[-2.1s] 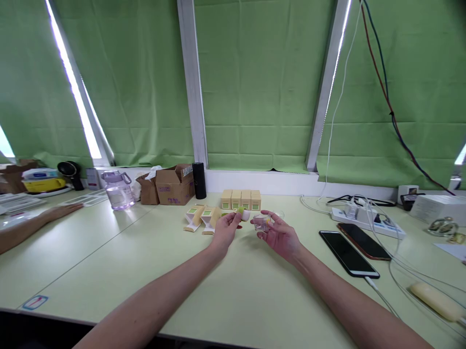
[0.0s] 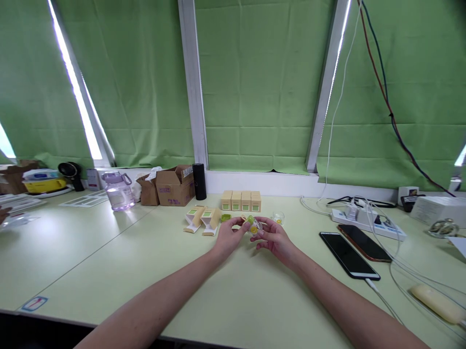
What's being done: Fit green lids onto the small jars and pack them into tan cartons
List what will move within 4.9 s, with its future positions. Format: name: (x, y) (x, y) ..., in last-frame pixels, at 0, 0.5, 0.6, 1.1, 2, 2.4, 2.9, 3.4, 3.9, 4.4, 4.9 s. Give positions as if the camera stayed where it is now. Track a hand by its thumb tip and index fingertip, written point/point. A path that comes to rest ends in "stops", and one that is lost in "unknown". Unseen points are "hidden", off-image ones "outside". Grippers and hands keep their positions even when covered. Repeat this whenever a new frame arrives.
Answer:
green jar lid: (250, 220) (252, 223) (252, 223) (252, 223) (254, 221) (261, 217) (259, 219) (254, 223) (250, 224) (251, 228) (251, 234)
small clear jar: (254, 228) (253, 231) (253, 231) (252, 230) (254, 226) (262, 222) (260, 223) (257, 226) (255, 225) (251, 232) (251, 240)
left hand: (252, 221)/(250, 223) (253, 223)/(252, 224) (253, 223)/(251, 223) (252, 223)/(249, 219) (254, 232)/(250, 215) (254, 231)/(252, 215) (252, 227)/(249, 218) (256, 233)/(251, 215) (252, 233)/(251, 218) (251, 238)/(252, 225) (253, 242)/(252, 235)
right hand: (257, 232)/(255, 220) (254, 235)/(255, 220) (254, 235)/(255, 219) (253, 234)/(255, 219) (260, 226)/(260, 215) (268, 221)/(264, 215) (267, 221)/(264, 213) (258, 230)/(265, 212) (263, 233)/(264, 211) (271, 230)/(269, 213) (268, 234)/(265, 220)

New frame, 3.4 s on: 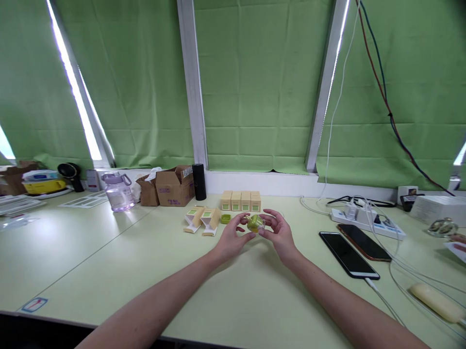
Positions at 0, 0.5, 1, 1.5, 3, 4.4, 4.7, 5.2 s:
green jar lid: (254, 223) (250, 224) (251, 228) (251, 234) stops
small clear jar: (256, 226) (255, 225) (251, 232) (251, 240) (250, 244) stops
tan carton with green label: (210, 220) (210, 220) (210, 220) (210, 220) (213, 215) (255, 219) (251, 227) (248, 227)
left hand: (255, 233)/(251, 215) (252, 233)/(250, 218) (251, 238)/(252, 225) (252, 242)/(252, 235) (213, 215)/(209, 207) (243, 227)/(242, 209) (238, 227)/(244, 214) (240, 226)/(241, 220)
right hand: (258, 230)/(265, 212) (263, 233)/(264, 211) (270, 230)/(269, 213) (268, 233)/(264, 220) (267, 228)/(265, 219) (261, 228)/(263, 212) (262, 236)/(259, 216) (265, 229)/(264, 211)

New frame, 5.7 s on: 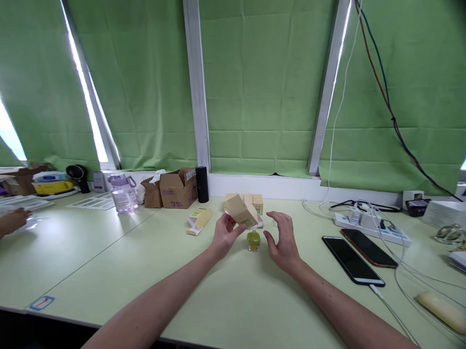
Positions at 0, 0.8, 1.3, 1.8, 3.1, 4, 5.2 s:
tan carton with green label: (242, 211) (252, 220) (256, 221) (255, 224) (255, 223) (257, 223) (253, 220)
left hand: (246, 224)/(242, 210) (247, 218)/(243, 211) (249, 227)/(244, 210) (252, 231)/(251, 216) (251, 230)/(252, 217) (254, 233)/(254, 216) (253, 232)/(248, 214)
right hand: (268, 231)/(267, 215) (265, 236)/(256, 220) stops

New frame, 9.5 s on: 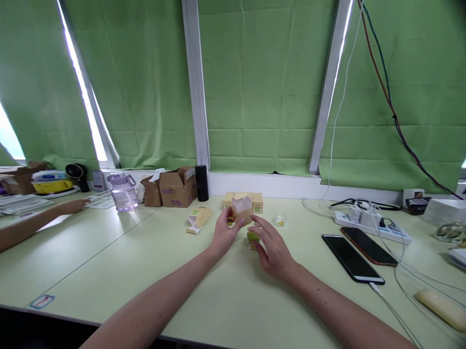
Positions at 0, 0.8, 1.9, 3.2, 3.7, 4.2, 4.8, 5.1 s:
green jar lid: (253, 236) (265, 230) (265, 230) (259, 220) (261, 222) (257, 229) (253, 234) (254, 235)
small clear jar: (253, 243) (265, 236) (265, 236) (258, 225) (260, 228) (255, 234) (253, 239) (254, 239)
tan carton with green label: (242, 212) (248, 235) (246, 239) (254, 245) stops
left hand: (245, 218)/(239, 211) (243, 242)/(245, 227) (241, 222)/(245, 219) (243, 232)/(251, 224) (241, 235)/(251, 223) stops
right hand: (258, 243)/(247, 230) (270, 236)/(267, 228) (271, 235)/(266, 228) (263, 227)/(260, 217) (264, 228)/(261, 219) (262, 236)/(257, 227) (260, 235)/(257, 237) (259, 232)/(257, 235)

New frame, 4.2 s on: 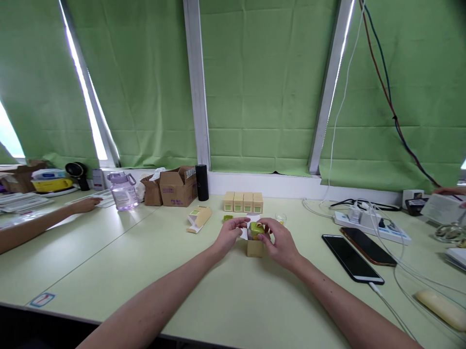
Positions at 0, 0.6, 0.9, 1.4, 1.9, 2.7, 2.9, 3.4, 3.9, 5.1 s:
green jar lid: (257, 229) (253, 234) (254, 235) stops
left hand: (241, 235)/(251, 222) (241, 235)/(251, 222) (241, 235)/(251, 222) (242, 235)/(251, 222) (242, 235)/(251, 222) (242, 232)/(251, 222) (241, 231)/(251, 222) (248, 230)/(251, 222) (254, 230)/(251, 222) (252, 233)/(250, 222)
right hand: (262, 235)/(257, 227) (260, 234)/(257, 236) (259, 232)/(257, 234) (258, 233)/(257, 236) (258, 233)/(256, 235) (269, 223)/(268, 223) (269, 224)/(268, 222) (268, 227)/(268, 221) (268, 231)/(268, 221) (264, 233)/(265, 221)

